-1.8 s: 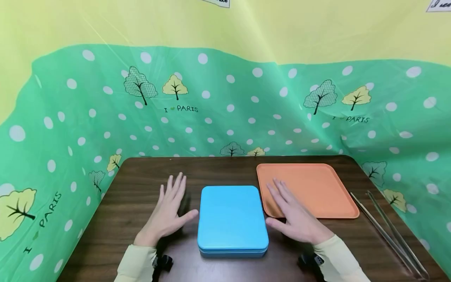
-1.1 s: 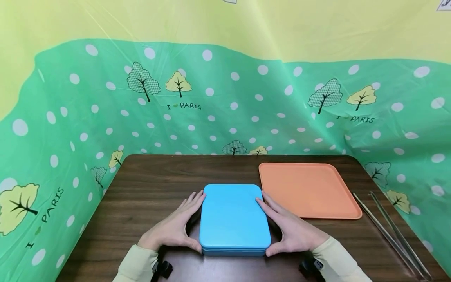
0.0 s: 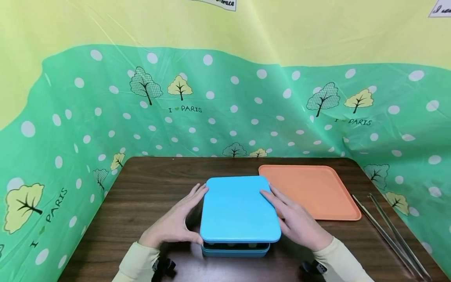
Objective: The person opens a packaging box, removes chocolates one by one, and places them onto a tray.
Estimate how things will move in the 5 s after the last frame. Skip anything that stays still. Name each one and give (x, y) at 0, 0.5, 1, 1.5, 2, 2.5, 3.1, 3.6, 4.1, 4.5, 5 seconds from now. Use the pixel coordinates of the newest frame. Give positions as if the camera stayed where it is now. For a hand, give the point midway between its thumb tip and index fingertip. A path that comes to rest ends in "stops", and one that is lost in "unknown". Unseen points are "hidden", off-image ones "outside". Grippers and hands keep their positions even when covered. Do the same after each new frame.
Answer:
blue square tin lid: (240, 208) (240, 196) (241, 185) (238, 192) (226, 190) (221, 168) (230, 161) (231, 168) (232, 171) stops
left hand: (212, 213) (210, 189) (213, 199) (211, 187) (203, 187) (201, 165) (214, 158) (216, 166) (217, 170) stops
right hand: (272, 204) (276, 191) (279, 190) (273, 177) (259, 187) (253, 163) (258, 160) (257, 168) (258, 174) stops

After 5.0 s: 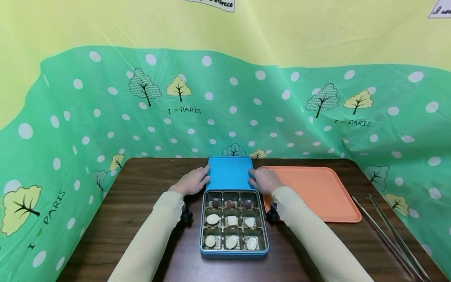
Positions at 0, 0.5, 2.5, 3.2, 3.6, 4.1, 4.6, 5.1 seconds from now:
long metal tongs: (393, 237) (393, 237) hidden (326, 198) (276, 197) (253, 199) (243, 197) (238, 196)
left hand: (216, 172) (209, 203) (209, 222) stops
right hand: (256, 178) (282, 174) unknown

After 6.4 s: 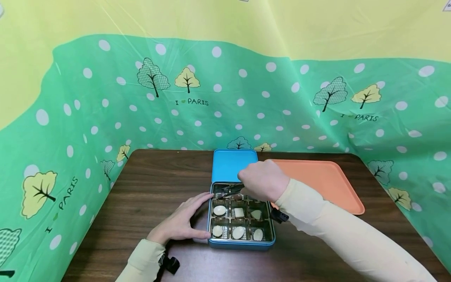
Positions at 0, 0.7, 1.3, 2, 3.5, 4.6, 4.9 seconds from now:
long metal tongs: (242, 186) (244, 187) (245, 188) (254, 191) (309, 177) (290, 186) (278, 190)
dark square chocolate: (222, 194) (222, 194) (221, 194) (222, 192) (277, 175) stops
right hand: (254, 192) (255, 195) (255, 196) (264, 198) (315, 182) (299, 190) (286, 194)

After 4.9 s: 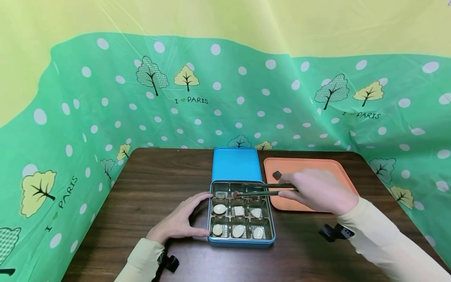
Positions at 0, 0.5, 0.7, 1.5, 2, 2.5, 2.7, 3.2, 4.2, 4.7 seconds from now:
long metal tongs: (278, 189) (268, 187) (265, 187) (261, 187) (262, 187) (262, 187) (264, 188) (268, 189) (307, 175) (324, 176)
reddish-brown heart-shaped chocolate: (237, 195) (237, 195) (237, 195) (237, 195) (238, 194) (238, 193) (239, 194) (240, 194) (275, 175) (292, 176)
right hand: (286, 193) (278, 195) (273, 192) (272, 195) (272, 195) (273, 196) (273, 196) (277, 197) (317, 184) (335, 182)

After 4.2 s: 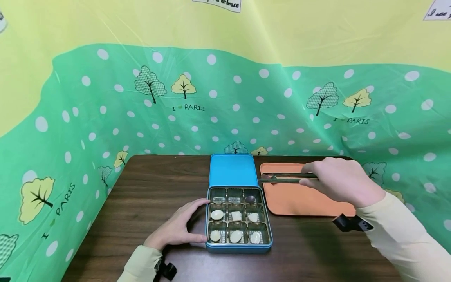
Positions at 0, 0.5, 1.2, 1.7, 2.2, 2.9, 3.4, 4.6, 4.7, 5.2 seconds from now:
long metal tongs: (301, 178) (318, 179) (317, 180) (316, 178) (301, 185) (286, 190) (279, 190) stops
reddish-brown heart-shaped chocolate: (270, 178) (287, 179) stops
right hand: (310, 186) (328, 185) (326, 185) (325, 183) (308, 187) (296, 195) (289, 192) (286, 195) (287, 196) (289, 200)

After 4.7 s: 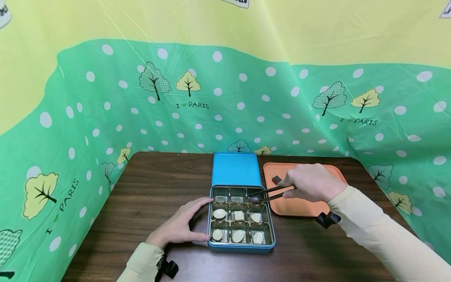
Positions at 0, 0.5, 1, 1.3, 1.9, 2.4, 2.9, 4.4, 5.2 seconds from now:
long metal tongs: (281, 191) (281, 193) (282, 193) (284, 192) (288, 189) (294, 186) (308, 181) (340, 181) (341, 180)
dark round chocolate: (254, 198) (254, 199) (254, 199) (254, 198) (255, 195) (259, 191) (268, 184) (307, 182) (307, 182)
right hand: (291, 197) (294, 201) (293, 200) (294, 199) (296, 194) (301, 190) (315, 185) (348, 185) (351, 182)

